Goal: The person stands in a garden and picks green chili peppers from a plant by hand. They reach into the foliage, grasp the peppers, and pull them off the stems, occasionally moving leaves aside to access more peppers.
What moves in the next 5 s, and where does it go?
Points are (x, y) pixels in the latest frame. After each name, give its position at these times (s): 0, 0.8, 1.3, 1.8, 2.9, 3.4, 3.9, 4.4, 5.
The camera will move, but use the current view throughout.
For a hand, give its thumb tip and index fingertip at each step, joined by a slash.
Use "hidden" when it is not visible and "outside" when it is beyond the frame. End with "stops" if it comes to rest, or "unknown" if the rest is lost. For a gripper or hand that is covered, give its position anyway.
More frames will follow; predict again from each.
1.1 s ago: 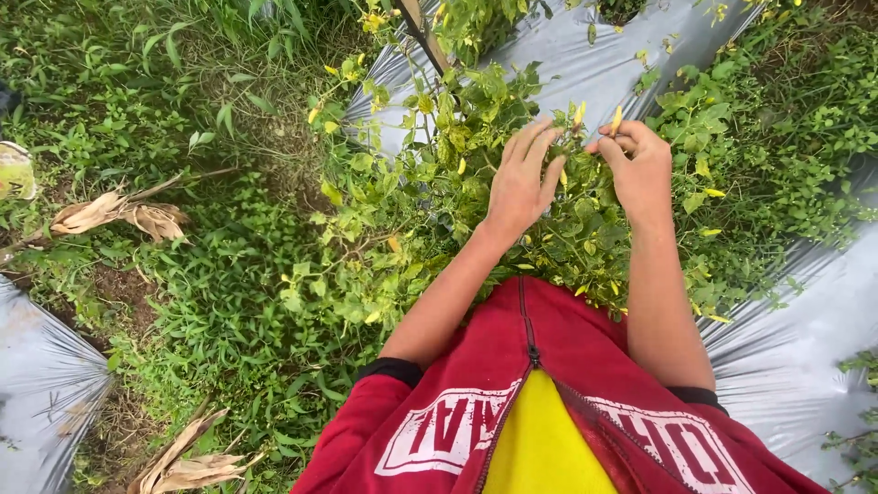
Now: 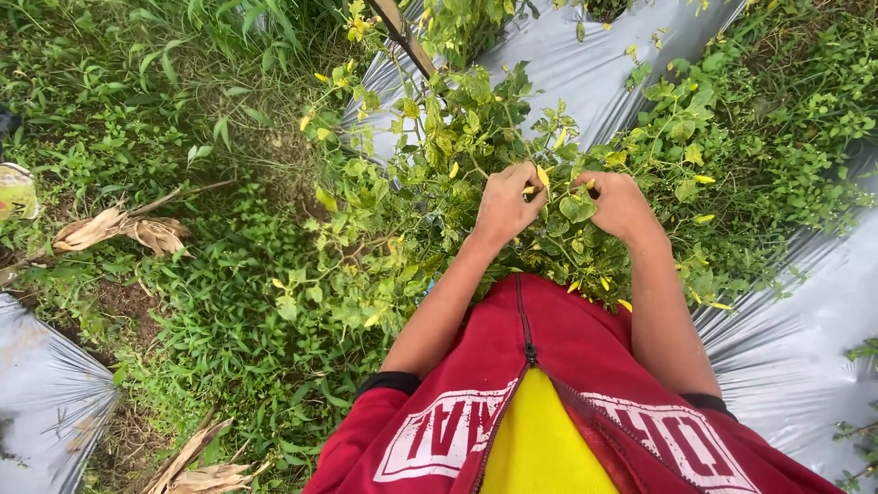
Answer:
leafy chili plant branch: (483, 172) (477, 172) (485, 180) (490, 170) (513, 185) (504, 192) (495, 183) (490, 193) (485, 194)
left hand: (546, 186)/(536, 187) (526, 199)/(524, 197) (525, 204)/(520, 206) (517, 203)/(519, 203) (540, 209)/(533, 202) (528, 216)/(524, 216) (514, 212)/(516, 218) (511, 222)/(516, 224) (503, 230)/(499, 226)
right hand: (590, 206)/(572, 192) (490, 106)/(501, 105) (486, 111)/(496, 119) (523, 115)/(514, 111) (612, 238)/(600, 226) (538, 247)/(567, 248) (524, 253)/(534, 244) (528, 243)/(541, 245) (580, 242)/(563, 242)

